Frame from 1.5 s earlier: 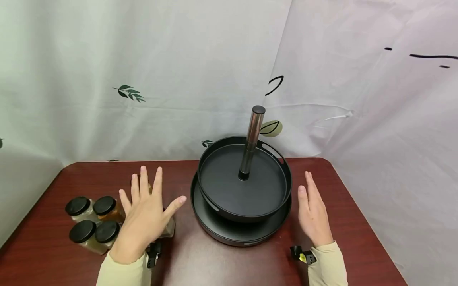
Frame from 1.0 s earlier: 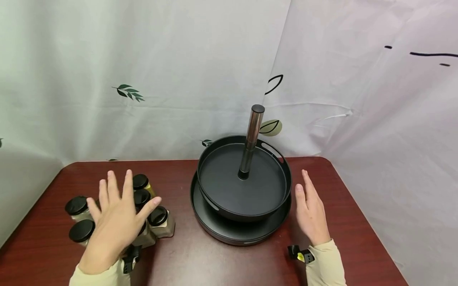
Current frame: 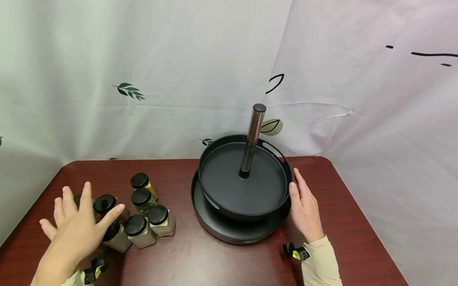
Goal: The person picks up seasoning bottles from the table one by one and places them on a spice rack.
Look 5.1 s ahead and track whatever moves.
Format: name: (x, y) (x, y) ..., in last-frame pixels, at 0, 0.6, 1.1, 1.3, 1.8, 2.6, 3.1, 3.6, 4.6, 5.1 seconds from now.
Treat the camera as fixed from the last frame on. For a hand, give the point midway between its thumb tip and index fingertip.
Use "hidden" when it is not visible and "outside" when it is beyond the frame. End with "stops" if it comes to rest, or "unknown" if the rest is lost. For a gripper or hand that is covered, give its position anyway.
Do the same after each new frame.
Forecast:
square jar of white seasoning with black lid: (84, 207) (84, 207) (84, 207) (84, 207) (86, 207) (84, 209) (83, 210) (80, 209) (72, 198) (73, 192)
left hand: (94, 193) (84, 199) (76, 197) (74, 197) (72, 197) (70, 207) (69, 209) (64, 208) (46, 193) (45, 187)

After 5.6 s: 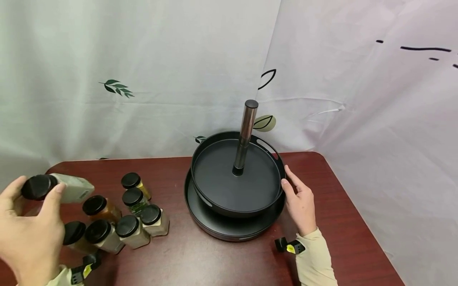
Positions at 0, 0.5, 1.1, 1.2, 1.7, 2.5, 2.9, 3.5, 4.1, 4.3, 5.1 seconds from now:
square jar of white seasoning with black lid: (58, 188) (89, 175) (119, 160) (125, 158) (145, 151) (177, 147) (191, 147) (206, 151) (207, 154) stops
left hand: (29, 181) (68, 163) (101, 149) (108, 148) (131, 139) (169, 135) (184, 136) (203, 140) (207, 143) (207, 142) (200, 140)

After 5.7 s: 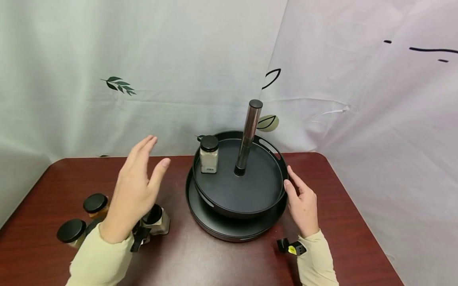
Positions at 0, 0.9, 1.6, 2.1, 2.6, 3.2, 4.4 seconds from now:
left hand: (157, 149) (88, 176) (47, 199) (45, 210) (48, 219) (59, 225) (70, 239)

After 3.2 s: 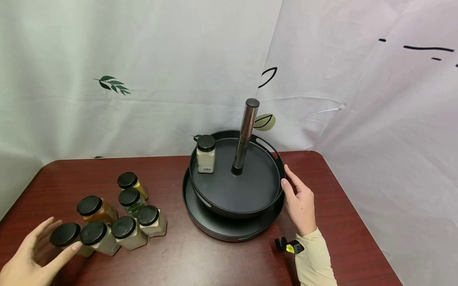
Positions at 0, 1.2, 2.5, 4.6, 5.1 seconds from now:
square jar of tan seasoning with black lid: (72, 240) (73, 240) (62, 235) hidden (51, 213)
left hand: (53, 229) (64, 242) (53, 234) unknown

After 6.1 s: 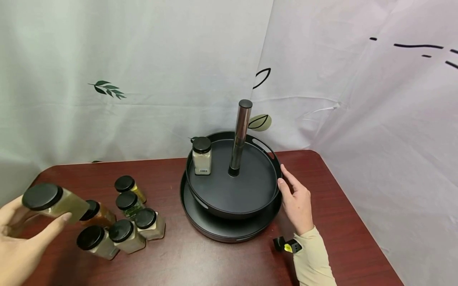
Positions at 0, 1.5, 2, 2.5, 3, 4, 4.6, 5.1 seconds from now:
square jar of tan seasoning with black lid: (55, 203) (91, 186) (116, 179) (134, 178) (150, 177) (179, 174) (193, 174) (202, 173)
left hand: (47, 202) (85, 189) (109, 183) (127, 182) (144, 181) (176, 177) (188, 177) (198, 176)

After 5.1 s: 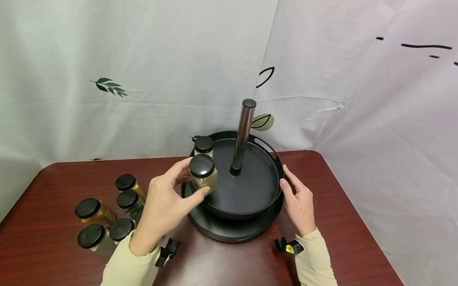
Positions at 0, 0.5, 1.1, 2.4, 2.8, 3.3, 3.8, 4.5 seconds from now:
left hand: (200, 176) (204, 178) (205, 180) (205, 182) (203, 182) (200, 178) (184, 179) (135, 195)

